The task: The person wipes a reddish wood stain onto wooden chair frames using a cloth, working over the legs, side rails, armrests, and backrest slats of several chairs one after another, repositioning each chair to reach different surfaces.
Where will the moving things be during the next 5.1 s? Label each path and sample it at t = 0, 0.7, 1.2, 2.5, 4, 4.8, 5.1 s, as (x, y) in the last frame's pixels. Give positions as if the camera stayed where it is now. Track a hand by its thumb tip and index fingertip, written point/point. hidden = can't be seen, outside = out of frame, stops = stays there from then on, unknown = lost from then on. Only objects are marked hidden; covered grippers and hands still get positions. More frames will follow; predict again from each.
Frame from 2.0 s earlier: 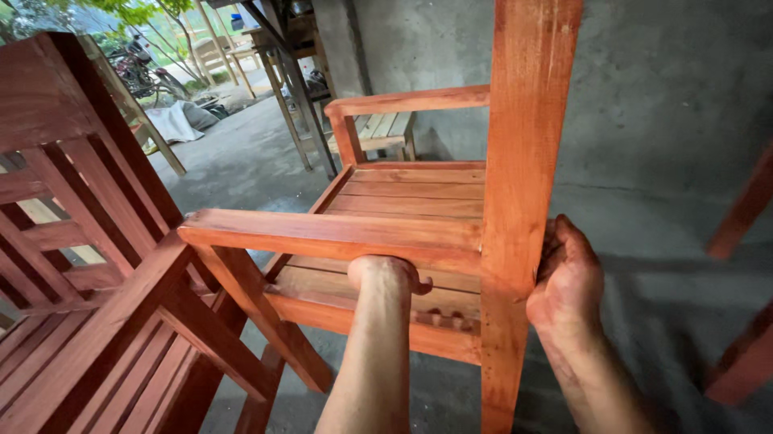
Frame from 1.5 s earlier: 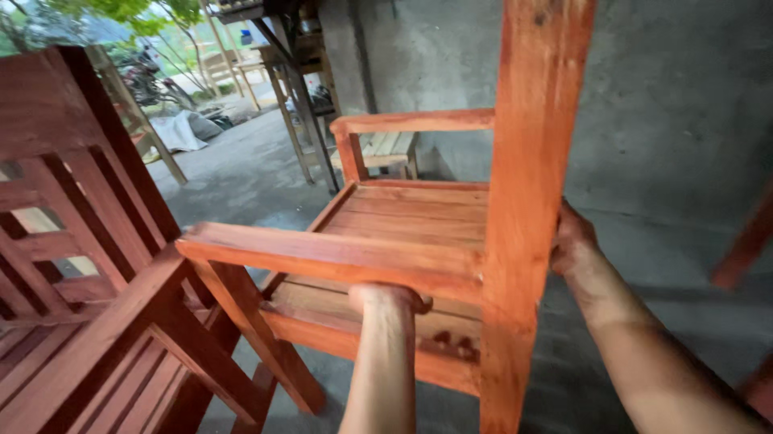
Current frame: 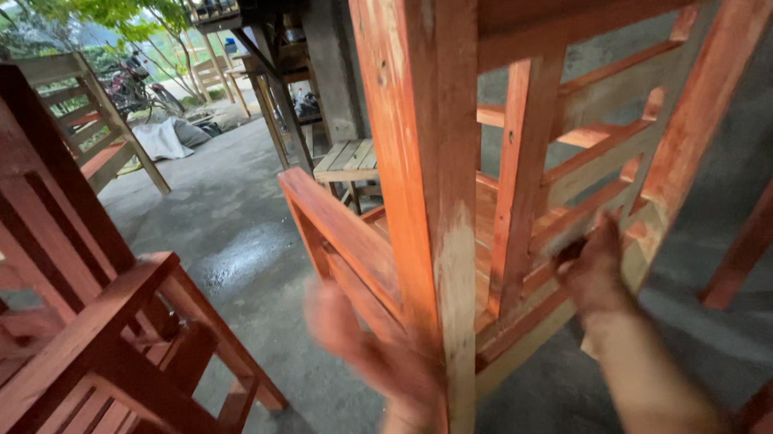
partly stained wooden armchair: (513, 223) (485, 232) (441, 264) (429, 247) stops
reddish-brown staining cloth: hidden hidden hidden outside (94, 197) (50, 67) (182, 277)
left hand: (391, 311)/(341, 306) (396, 317)/(388, 266) (282, 302)/(274, 263) outside (177, 221)/(104, 184) (126, 113)/(9, 37) (212, 283)/(171, 263)
right hand: (607, 205)/(580, 201) (528, 222)/(517, 201) (454, 248)/(463, 242) outside (311, 257)/(304, 241) (362, 235)/(354, 234) (335, 227)/(347, 195)

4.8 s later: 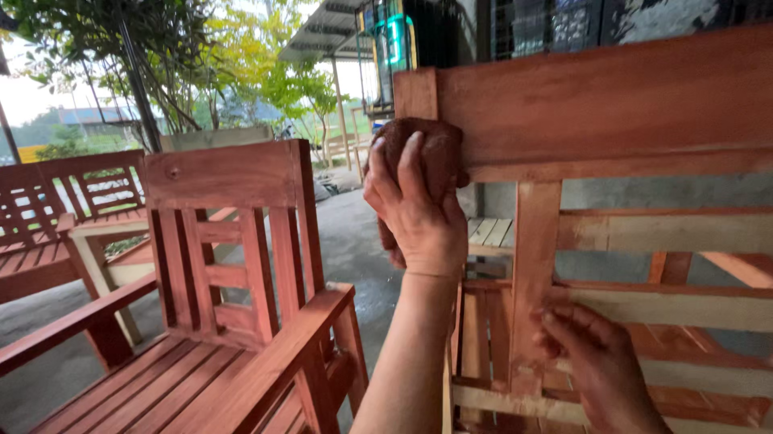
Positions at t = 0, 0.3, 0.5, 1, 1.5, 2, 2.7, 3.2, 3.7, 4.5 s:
reddish-brown staining cloth: (418, 163) (421, 317) (427, 397) (420, 213) (416, 353) (411, 304) (401, 70) (400, 159) (461, 186) (555, 145)
left hand: (441, 193)/(413, 147) (438, 328)/(421, 304) (451, 403)/(424, 379) (440, 218)/(402, 188) (427, 373)/(398, 335) (429, 315)/(405, 292) (439, 85)/(406, 26) (418, 159)/(378, 115) (496, 208)/(481, 162) (582, 155)/(563, 132)
right hand: (556, 316)/(542, 314) (541, 303)/(551, 276) (535, 309)/(547, 286) (534, 308)/(553, 286) (537, 305)/(554, 295) (537, 306)/(550, 297) (547, 305)/(552, 295) (543, 304)/(549, 291) (542, 310)/(548, 292) (542, 304)/(551, 284)

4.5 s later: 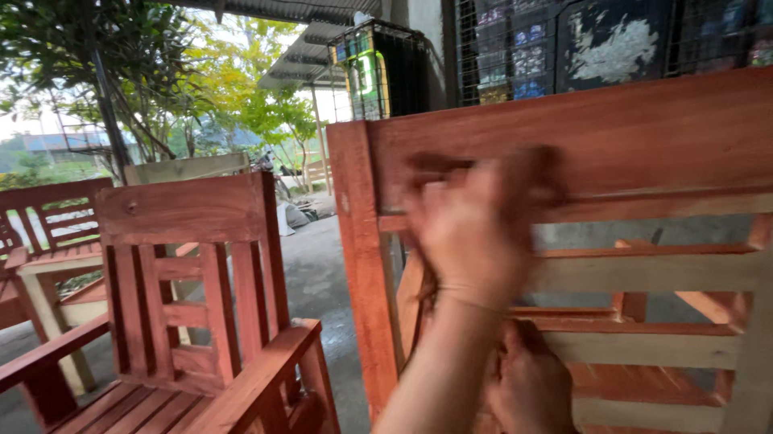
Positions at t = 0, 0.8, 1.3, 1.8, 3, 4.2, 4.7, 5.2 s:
reddish-brown staining cloth: (495, 183) (432, 201) (611, 186) outside (469, 200) outside outside (644, 195)
left hand: (519, 193)/(501, 171) (459, 222)/(432, 169) (645, 221)/(620, 152) outside (475, 236)/(451, 179) outside outside (623, 227)/(619, 189)
right hand: (497, 337)/(506, 316) (547, 339)/(539, 320) outside outside outside unknown

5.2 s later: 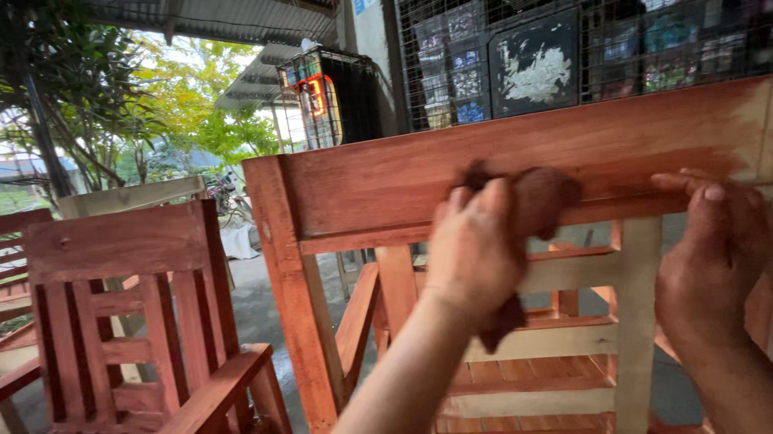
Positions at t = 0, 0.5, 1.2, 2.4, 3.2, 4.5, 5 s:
reddish-brown staining cloth: (519, 211) (334, 219) (338, 195) (298, 154) (566, 132) (733, 118) (741, 118)
left hand: (507, 240)/(499, 207) (337, 224)/(309, 206) (332, 223)/(321, 197) (339, 175)/(300, 130) (566, 176)/(583, 139) (764, 144)/outside (722, 149)/outside
right hand: (713, 190)/(680, 194) (638, 191)/(605, 194) (609, 169)/(579, 167) (555, 50)/(529, 71) (666, 36)/(631, 59) outside outside/(755, 87)

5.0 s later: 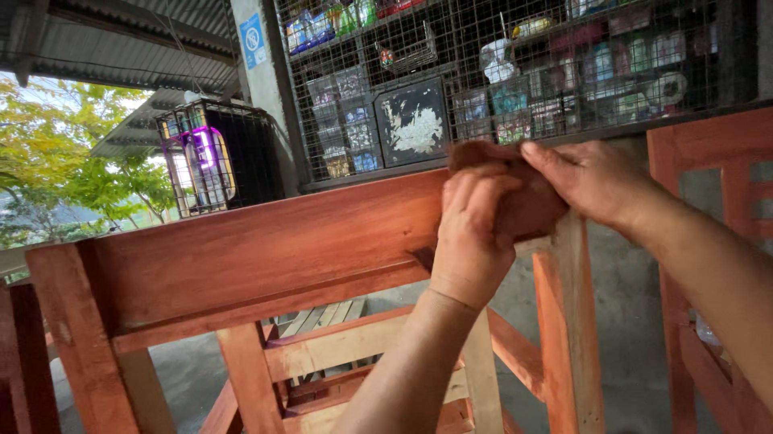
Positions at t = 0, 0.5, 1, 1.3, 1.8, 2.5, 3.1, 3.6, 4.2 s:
reddish-brown staining cloth: (513, 193) (523, 272) (557, 308) (586, 288) (458, 249) (463, 273) (479, 281) (490, 277) (411, 289)
left hand: (500, 220)/(520, 185) (490, 187)/(450, 145) (515, 232)/(521, 222) (519, 172)/(536, 171) (505, 210)/(491, 179) (507, 258)/(501, 245) (498, 265)/(489, 256) (547, 255)/(521, 243) (437, 289)/(440, 254)
right hand: (529, 150)/(527, 165) (516, 181)/(496, 173) (522, 211)/(505, 205) (567, 175)/(532, 165) (566, 115)/(542, 146) (547, 133)/(549, 155) (596, 203)/(568, 199) (624, 237)/(574, 240) (611, 258)/(562, 267)

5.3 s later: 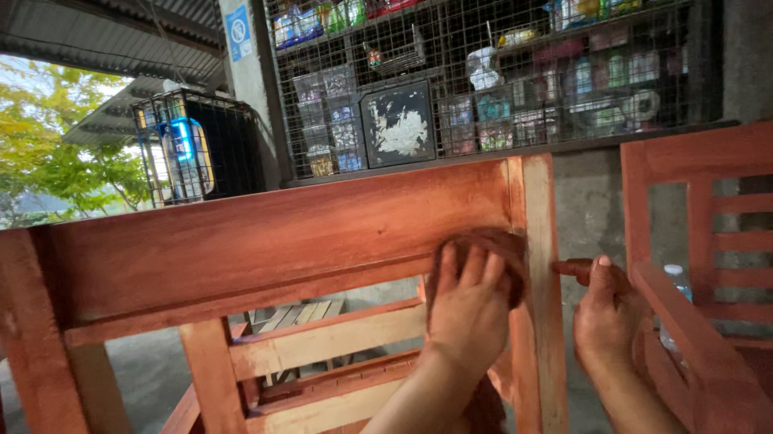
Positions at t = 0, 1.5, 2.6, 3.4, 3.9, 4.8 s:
reddish-brown staining cloth: (477, 277) (533, 297) (530, 341) (518, 326) (527, 392) outside
left hand: (497, 304)/(499, 275) (558, 289)/(542, 274) (549, 321)/(552, 320) (545, 331)/(539, 318) (548, 389)/(546, 382) (545, 407)/(536, 411)
right hand: (605, 256)/(564, 268) (659, 249)/(609, 261) (649, 279)/(603, 292) (621, 317)/(583, 326) (634, 313)/(593, 327) (624, 353)/(593, 372)

